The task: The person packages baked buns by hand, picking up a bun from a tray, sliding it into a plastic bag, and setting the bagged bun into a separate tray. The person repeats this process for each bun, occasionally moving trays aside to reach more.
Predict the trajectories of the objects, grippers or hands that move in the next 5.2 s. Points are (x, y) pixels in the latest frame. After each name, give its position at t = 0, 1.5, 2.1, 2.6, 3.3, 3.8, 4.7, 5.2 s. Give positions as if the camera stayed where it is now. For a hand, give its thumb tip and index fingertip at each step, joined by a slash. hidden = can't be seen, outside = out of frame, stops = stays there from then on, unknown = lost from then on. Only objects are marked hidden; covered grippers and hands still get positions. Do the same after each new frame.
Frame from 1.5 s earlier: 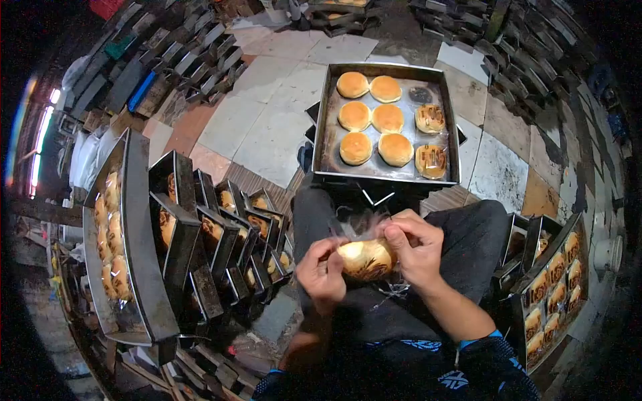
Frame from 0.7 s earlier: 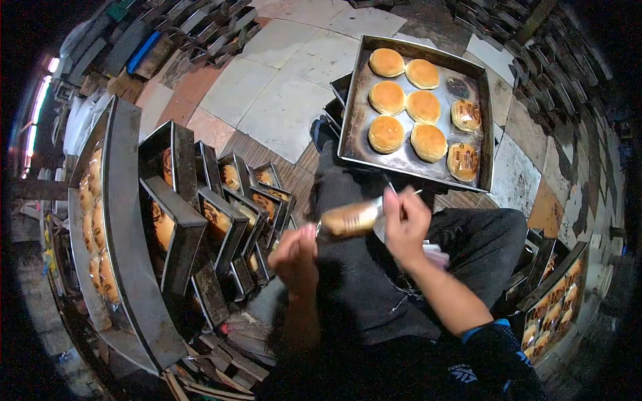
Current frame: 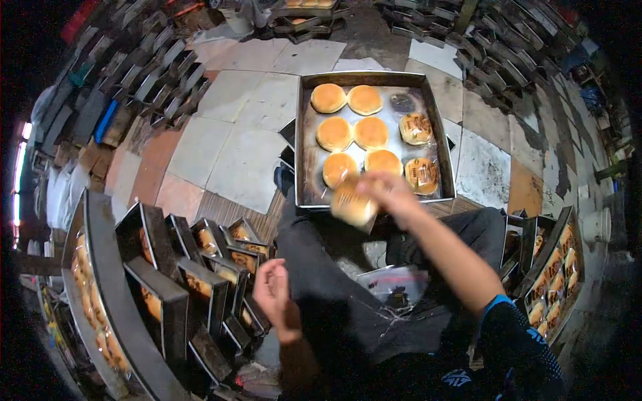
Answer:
bun in printed plastic bag: (354, 204) (411, 99) stops
round golden bun: (364, 99) (362, 100) (388, 186) (382, 309) (345, 281) (382, 307) (305, 251) (316, 297)
clear printed plastic bag: hidden (329, 240) (330, 221) (342, 258) (348, 282) (376, 298) (307, 245) (316, 297)
left hand: (278, 266)/(281, 264) (276, 252)/(278, 244) (289, 221)/(294, 221) (313, 323)/(317, 246) (327, 292)/(345, 260) (344, 305)/(351, 279) (279, 269)/(278, 270) (285, 311)/(283, 311)
right hand: (358, 188)/(363, 181) (377, 93)/(378, 97) (413, 176)/(396, 165) (406, 338)/(399, 326) (398, 386)/(395, 378) (404, 313)/(410, 304) (322, 228)/(330, 234) (346, 292)/(343, 279)

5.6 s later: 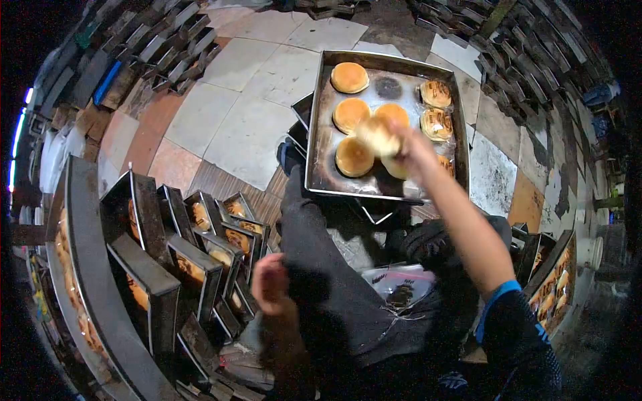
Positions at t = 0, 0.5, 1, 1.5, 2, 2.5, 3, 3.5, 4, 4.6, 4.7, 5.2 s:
round golden bun: (379, 137) (395, 85) stops
round golden bun: (349, 78) (349, 78) (349, 78) (349, 77) (392, 194) (380, 336) (370, 377) (334, 256) (357, 271) (317, 256) (318, 263) (327, 272)
clear printed plastic bag: (379, 137) (395, 85) stops
clear printed plastic bag: hidden (407, 279) (359, 224) (376, 257) (329, 220) (264, 227) (268, 295) (328, 246) (347, 258) (319, 257) (321, 265) (327, 270)
left hand: (275, 265)/(283, 260) (411, 278)/(405, 275) (325, 227)/(325, 224) (302, 248)/(305, 244) (290, 217)/(296, 216) outside/(388, 308) outside (313, 325)/(350, 270) (326, 295)/(369, 267) (296, 297)/(294, 292) (294, 297)/(291, 295) (295, 308)/(293, 308)
right hand: (394, 123)/(388, 129) (426, 279)/(427, 274) (433, 227)/(429, 220) (332, 61)/(346, 67) (418, 200)/(404, 178) (422, 377)/(414, 390) outside (396, 376)/(388, 371) (407, 333)/(416, 328) (363, 275)/(367, 269) (358, 278)/(364, 271) (362, 272)/(366, 282)

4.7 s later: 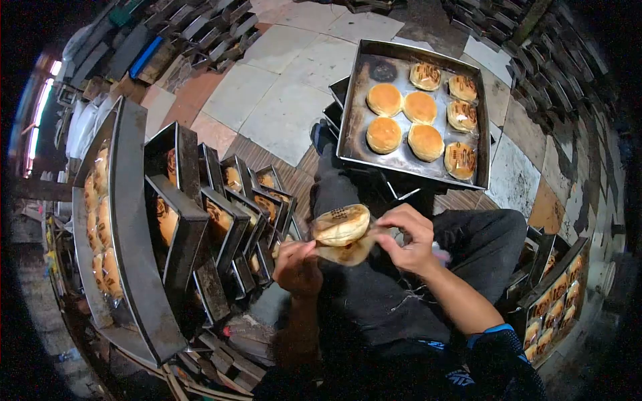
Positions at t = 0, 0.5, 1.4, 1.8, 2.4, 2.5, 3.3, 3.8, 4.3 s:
round golden bun: (341, 226) (347, 239) (383, 69) stops
round golden bun with scorched underside: (426, 142) (426, 142) (426, 142) (426, 142) (426, 142) (425, 141) (432, 235) (416, 238) (402, 271)
clear printed plastic bag: (343, 232) (347, 239) (383, 69) stops
clear printed plastic bag: hidden hidden hidden (428, 251) (350, 201) (343, 211) (387, 223) (414, 249) (385, 251)
left hand: (314, 245)/(312, 243) (314, 262)/(311, 263) (415, 237)/(413, 228) (430, 250)/(419, 249) (313, 199)/(314, 196) (311, 202)/(312, 199) (361, 207)/(360, 201) (409, 277)/(415, 210) (334, 255)/(395, 209)
right hand: (377, 231)/(383, 224) (381, 235)/(384, 247) (409, 116)/(413, 124) (452, 243)/(452, 241) (445, 148)/(438, 149) (441, 144)/(435, 146) (452, 243)/(442, 218) (426, 313)/(429, 295) (432, 311)/(443, 307)

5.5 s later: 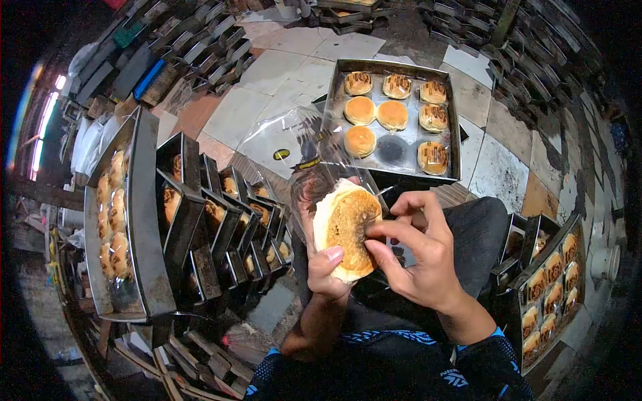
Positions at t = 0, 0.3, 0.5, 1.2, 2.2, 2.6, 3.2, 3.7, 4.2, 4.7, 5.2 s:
round golden bun with scorched underside: (348, 232) (323, 224) (323, 224) (332, 219) (339, 216) (341, 217) (330, 223) (330, 225) (326, 221) (336, 216) (344, 214)
clear printed plastic bag: (299, 160) (278, 158) (274, 152) (288, 147) (296, 157) (300, 154) (281, 163) (273, 170) (278, 166) (291, 161) (300, 158)
left hand: (328, 250)/(332, 181) (297, 239)/(313, 179) (293, 237)/(312, 177) (311, 229)/(322, 177) (312, 225)/(328, 178) (313, 226)/(325, 176) (299, 235)/(318, 182) (291, 236)/(318, 186) (288, 232)/(319, 182) (300, 224)/(331, 174) (310, 219)/(338, 172)
right hand: (375, 247)/(377, 230) (363, 242)/(365, 227) (349, 251)/(352, 231) (358, 238)/(357, 224) (388, 225)/(391, 214) (384, 220)/(387, 211) (383, 223)/(385, 207) (395, 218)/(401, 209) (396, 214)/(400, 209) (396, 225)/(398, 216) (422, 213)/(427, 203)

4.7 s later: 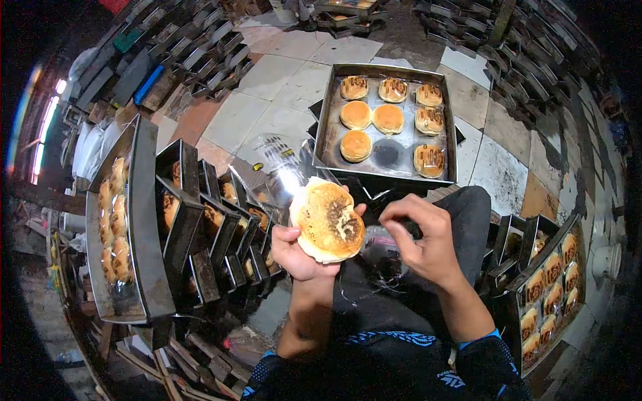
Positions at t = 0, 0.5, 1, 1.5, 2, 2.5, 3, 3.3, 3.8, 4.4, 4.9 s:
round golden bun with scorched underside: (328, 221) (332, 219) (344, 221) (340, 214) (316, 192) (310, 200) (355, 247) (320, 223) (325, 221) (323, 217) (397, 147)
clear printed plastic bag: (283, 168) (287, 166) (302, 162) (296, 169) (318, 195) (312, 206) (355, 243) (322, 224) (325, 221) (323, 217) (397, 147)
left hand: (292, 229)/(322, 180) (302, 224)/(330, 178) (316, 228)/(348, 182) (326, 242)/(336, 182) (283, 198)/(316, 172) (288, 199)/(320, 179) (322, 236)/(315, 229) (294, 230)/(292, 224) (285, 231)/(287, 233) (277, 209)/(282, 209) (388, 238)/(387, 233)
right hand: (386, 229)/(388, 221) (412, 217)/(417, 207) (398, 229)/(403, 218) (379, 256)/(366, 232) (354, 266)/(335, 242) (387, 309)/(386, 301) (373, 220)/(370, 215) (346, 215)/(348, 210) (346, 195)/(351, 209) (328, 219)/(331, 195) (403, 230)/(405, 226)

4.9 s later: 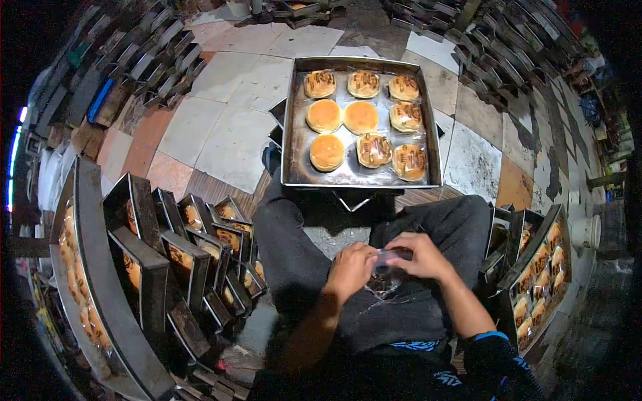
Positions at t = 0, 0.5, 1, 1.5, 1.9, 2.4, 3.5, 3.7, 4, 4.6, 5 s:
round golden bun: (327, 152) (327, 152) (324, 154) (360, 195) (330, 264) (288, 246) (321, 273) (296, 244) (289, 226) (288, 271) (318, 151)
clear printed plastic bag: (387, 261) (372, 235) (300, 234) (302, 229) (293, 238) (292, 244) (321, 275) (300, 248) (290, 225) (289, 270) (318, 151)
left hand: (376, 257)/(375, 251) (332, 234)/(332, 230) (258, 236)/(260, 233) (264, 229)/(268, 226) (259, 276)/(280, 215) (263, 292)/(301, 231) (280, 293)/(279, 290) (267, 268)/(263, 265) (255, 236)/(256, 238) (252, 276)/(255, 276) (369, 253)/(363, 243)
right hand: (393, 250)/(395, 244) (417, 223)/(413, 219) (305, 154)/(337, 136) (373, 189)/(364, 180) (371, 309)/(354, 298) (371, 344)/(353, 333) (361, 269)/(360, 262) (329, 242)/(329, 237) (301, 199)/(307, 204) (305, 277)/(295, 253) (354, 170)/(360, 168)

